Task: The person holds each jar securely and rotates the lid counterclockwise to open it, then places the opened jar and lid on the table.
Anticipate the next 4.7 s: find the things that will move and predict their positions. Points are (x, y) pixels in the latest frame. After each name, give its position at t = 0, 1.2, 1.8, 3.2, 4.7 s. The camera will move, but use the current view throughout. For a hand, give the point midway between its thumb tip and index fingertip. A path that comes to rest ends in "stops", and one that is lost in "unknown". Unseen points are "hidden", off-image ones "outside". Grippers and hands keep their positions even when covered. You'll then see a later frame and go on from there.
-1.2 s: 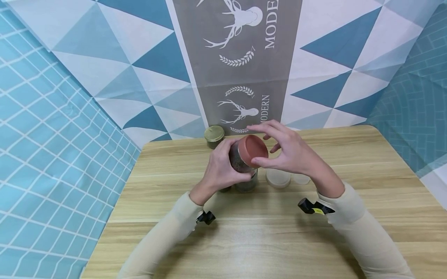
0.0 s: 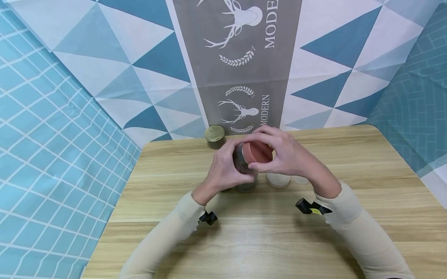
right hand: (243, 154) (246, 159) (250, 139) (245, 152) (250, 140)

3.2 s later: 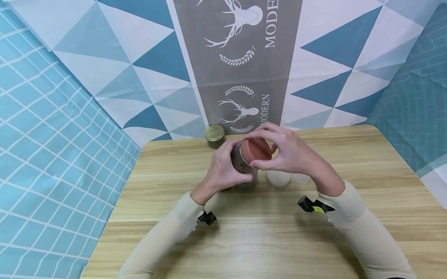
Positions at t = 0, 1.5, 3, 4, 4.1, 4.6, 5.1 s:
clear glass jar of dark beans: (240, 158) (235, 158) (238, 160) (239, 163) (240, 162) (238, 161) (226, 158)
red jar lid: (256, 152) (250, 149) (256, 153) (257, 155) (259, 154) (264, 152) (274, 149)
left hand: (246, 157) (241, 156) (244, 159) (245, 164) (245, 163) (240, 163) (227, 161)
right hand: (245, 152) (251, 140) (243, 154) (248, 159) (249, 159) (255, 156) (265, 152)

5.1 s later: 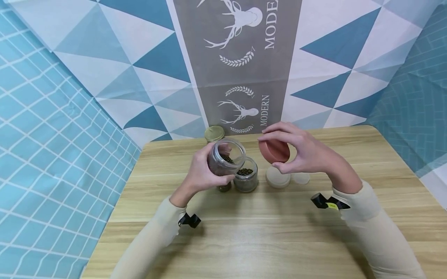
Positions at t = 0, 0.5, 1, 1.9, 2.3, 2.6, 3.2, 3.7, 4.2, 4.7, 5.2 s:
clear glass jar of dark beans: (226, 158) (210, 154) (193, 153) (181, 155) stops
red jar lid: (274, 150) (286, 147) (299, 148) (318, 147) (318, 151) (318, 155) (320, 166) (320, 172) (319, 175) stops
left hand: (227, 161) (212, 156) (195, 154) (183, 153) (185, 155) stops
right hand: (264, 153) (276, 150) (290, 150) (309, 150) (308, 153) (308, 159) (312, 172) (313, 178) (313, 181) (309, 180) (311, 174)

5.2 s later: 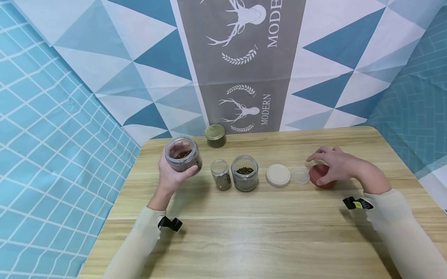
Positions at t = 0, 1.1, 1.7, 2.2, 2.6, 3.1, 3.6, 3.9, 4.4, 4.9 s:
clear glass jar of dark beans: (183, 156) (193, 168) (198, 170) (200, 172) stops
left hand: (185, 154) (192, 167) (197, 169) (200, 173) (199, 175) (199, 175) (188, 159) (186, 156) (184, 156) (182, 158)
right hand: (311, 174) (310, 171) (310, 172) (308, 172) (307, 173) (303, 172) (302, 168) (298, 158) (292, 151) (271, 140)

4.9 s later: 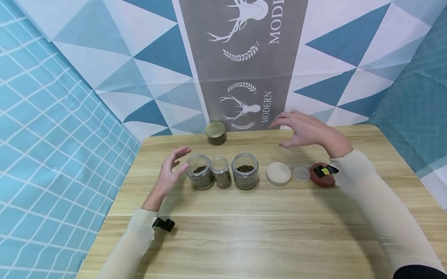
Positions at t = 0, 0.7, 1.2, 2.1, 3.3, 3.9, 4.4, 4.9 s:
right hand: (272, 137) (245, 128) (236, 124) (215, 121) (215, 138) stops

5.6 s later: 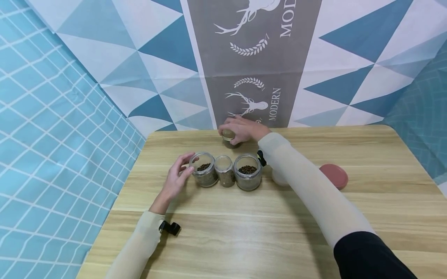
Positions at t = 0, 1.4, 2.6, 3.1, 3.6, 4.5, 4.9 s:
small jar with gold lid: (232, 136) (231, 125) (243, 129) (258, 129) (276, 128) (273, 141) (266, 147)
left hand: (189, 160) (191, 161) (192, 160) (190, 159) (188, 153) (217, 149) (234, 153)
right hand: (222, 139) (223, 128) (236, 137) (252, 136) (271, 132) (270, 145) (263, 152)

